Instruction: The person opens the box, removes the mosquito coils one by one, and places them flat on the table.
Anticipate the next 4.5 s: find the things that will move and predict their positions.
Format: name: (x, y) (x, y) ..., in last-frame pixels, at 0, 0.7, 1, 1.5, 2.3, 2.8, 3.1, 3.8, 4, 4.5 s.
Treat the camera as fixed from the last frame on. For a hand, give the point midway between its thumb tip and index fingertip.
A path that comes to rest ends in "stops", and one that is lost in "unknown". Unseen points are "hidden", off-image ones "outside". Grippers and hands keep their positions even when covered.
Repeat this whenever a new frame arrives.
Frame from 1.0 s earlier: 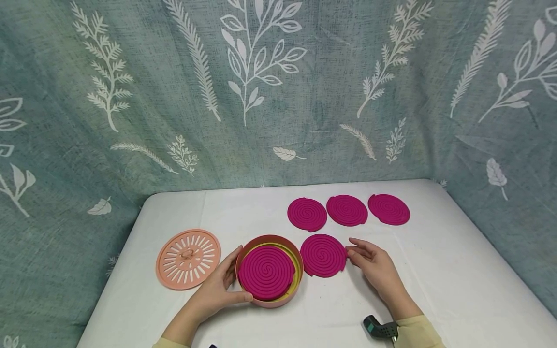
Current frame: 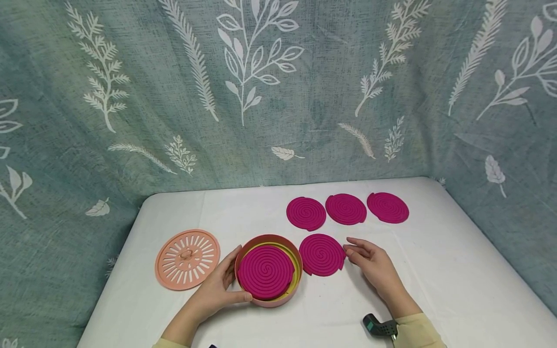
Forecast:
right hand: (351, 242) (353, 240) (352, 237) (346, 236) (329, 235) (315, 235) (308, 235) (295, 240) (292, 241) (282, 245)

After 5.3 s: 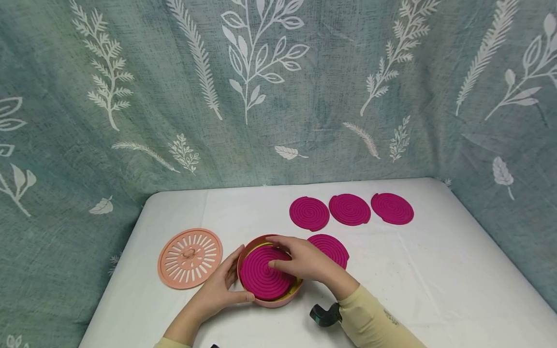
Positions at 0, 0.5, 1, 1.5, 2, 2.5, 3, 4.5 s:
magenta mosquito coil: (267, 272) (267, 273) (266, 273) (266, 272) (267, 272) (267, 272) (269, 271) (282, 256)
right hand: (274, 248) (276, 247) (278, 243) (280, 242) (282, 242) (283, 245) (285, 251) (303, 240)

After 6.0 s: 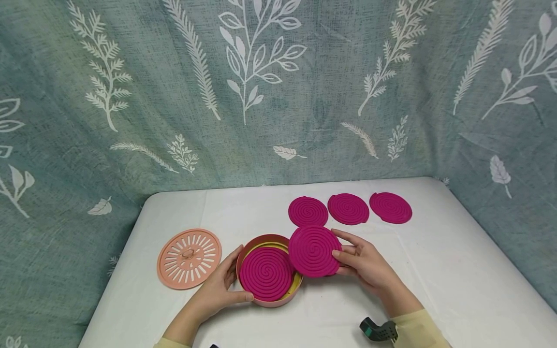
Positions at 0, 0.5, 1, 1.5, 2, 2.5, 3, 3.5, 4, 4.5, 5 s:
magenta mosquito coil: (314, 251) (326, 252) (333, 251) (344, 250) (353, 247) (358, 246) (362, 245) (369, 244) stops
right hand: (337, 238) (348, 241) (356, 241) (366, 242) (377, 240) (381, 240) (385, 240) (391, 239) (392, 240) (393, 241) (399, 241)

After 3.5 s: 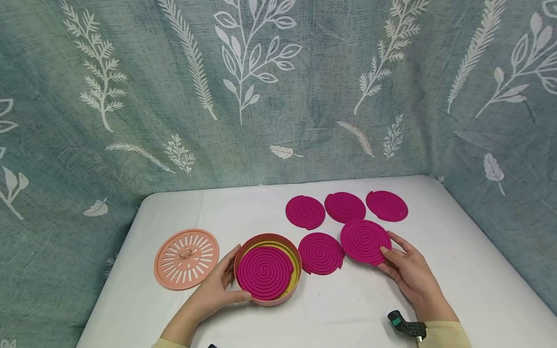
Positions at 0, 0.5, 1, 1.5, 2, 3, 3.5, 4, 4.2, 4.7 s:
right hand: (387, 237) (388, 238) (389, 238) (395, 239) (401, 239) (392, 230) (357, 220) (329, 220) (320, 222) (300, 226)

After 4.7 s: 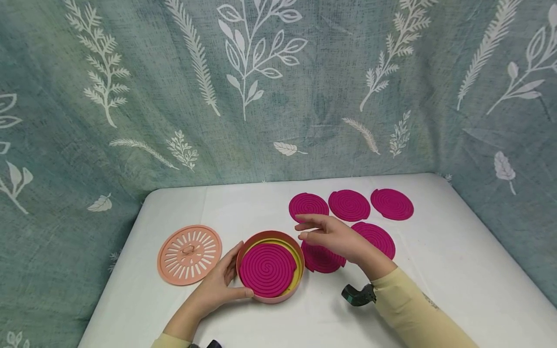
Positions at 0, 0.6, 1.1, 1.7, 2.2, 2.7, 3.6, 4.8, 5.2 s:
magenta mosquito coil: (267, 270) (267, 270) (267, 270) (267, 270) (266, 269) (267, 269) (269, 269) (277, 259) (281, 256)
right hand: (304, 225) (279, 236) (270, 243) (273, 239) (276, 235) (279, 234) (283, 243) (294, 238) (301, 234)

